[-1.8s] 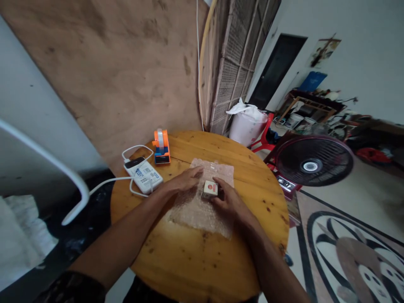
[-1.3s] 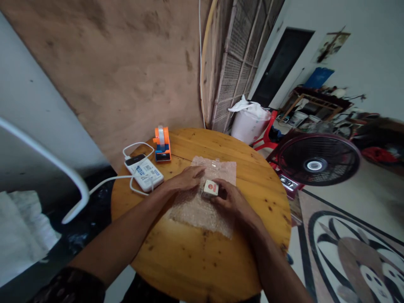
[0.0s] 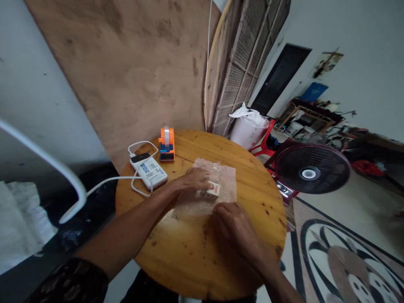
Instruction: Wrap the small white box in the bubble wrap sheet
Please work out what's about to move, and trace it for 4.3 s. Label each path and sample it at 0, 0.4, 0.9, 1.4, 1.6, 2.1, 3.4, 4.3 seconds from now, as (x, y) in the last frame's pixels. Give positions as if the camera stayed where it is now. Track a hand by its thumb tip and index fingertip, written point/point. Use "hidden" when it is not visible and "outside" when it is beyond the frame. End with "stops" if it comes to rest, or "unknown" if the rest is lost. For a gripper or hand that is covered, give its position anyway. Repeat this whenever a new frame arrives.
bubble wrap sheet: (207, 189) (212, 182) (215, 179) (216, 182) (215, 182) (215, 180) (219, 179) (224, 177)
left hand: (212, 187)/(213, 175) (213, 176)/(215, 174) (211, 184)/(207, 185) (209, 186)/(206, 187) (209, 185)/(206, 187) (207, 183)/(203, 180) unknown
right hand: (218, 214)/(215, 218) (223, 188)/(224, 193) (221, 186)/(223, 189) (221, 187)/(223, 189) (223, 187)/(221, 184) (218, 195)/(213, 192) (218, 198)/(211, 192) (227, 194)/(221, 188)

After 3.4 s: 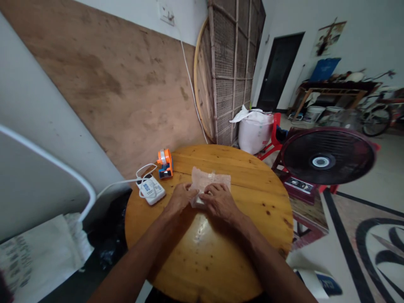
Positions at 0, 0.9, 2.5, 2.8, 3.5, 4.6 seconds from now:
right hand: (207, 203)/(200, 198) (214, 198)/(207, 193) (215, 198)/(225, 181) (207, 191)/(222, 180) (208, 188)/(218, 178) (218, 188)/(219, 175)

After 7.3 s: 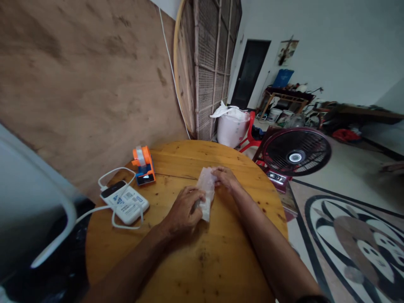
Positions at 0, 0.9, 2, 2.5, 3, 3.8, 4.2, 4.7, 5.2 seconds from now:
small white box: hidden hidden hidden hidden (202, 205) (204, 209) (203, 208) (207, 216) (204, 211)
bubble wrap sheet: (206, 192) (202, 198) (196, 211) (199, 208) (201, 202) (204, 207) (203, 206) (207, 214) (203, 210)
left hand: (197, 210)/(206, 202) (198, 207)/(195, 200) (190, 220)/(200, 201) (200, 217)/(206, 198) (199, 203)/(202, 200) (206, 212)/(212, 198) (204, 210)/(207, 196) (209, 223)/(214, 202) (206, 213)/(210, 198)
right hand: (212, 172)/(213, 173) (207, 187)/(210, 190) (203, 224)/(196, 220) (206, 217)/(201, 213) (202, 213)/(204, 191) (206, 204)/(210, 184) (216, 197)/(218, 180) (218, 193)/(219, 183) (214, 201)/(212, 197)

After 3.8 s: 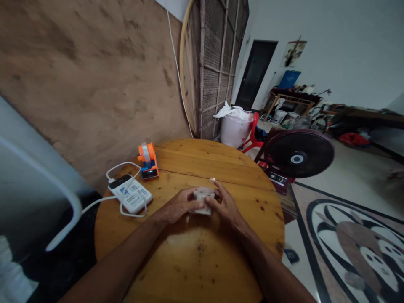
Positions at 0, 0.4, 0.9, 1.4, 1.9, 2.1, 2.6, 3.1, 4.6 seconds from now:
left hand: (206, 205)/(211, 193) (204, 203)/(207, 191) (207, 215)/(213, 197) (206, 207)/(209, 193) (204, 201)/(207, 193) (202, 196)/(205, 193) (199, 189)/(205, 190) (199, 191)/(203, 185) (199, 193)/(202, 186)
right hand: (206, 198)/(211, 180) (215, 192)/(218, 177) (218, 189)/(218, 180) (213, 196)/(211, 192) (211, 197)/(205, 194) (212, 197)/(204, 193) (209, 204)/(197, 193) (219, 198)/(213, 189) (207, 208)/(208, 184)

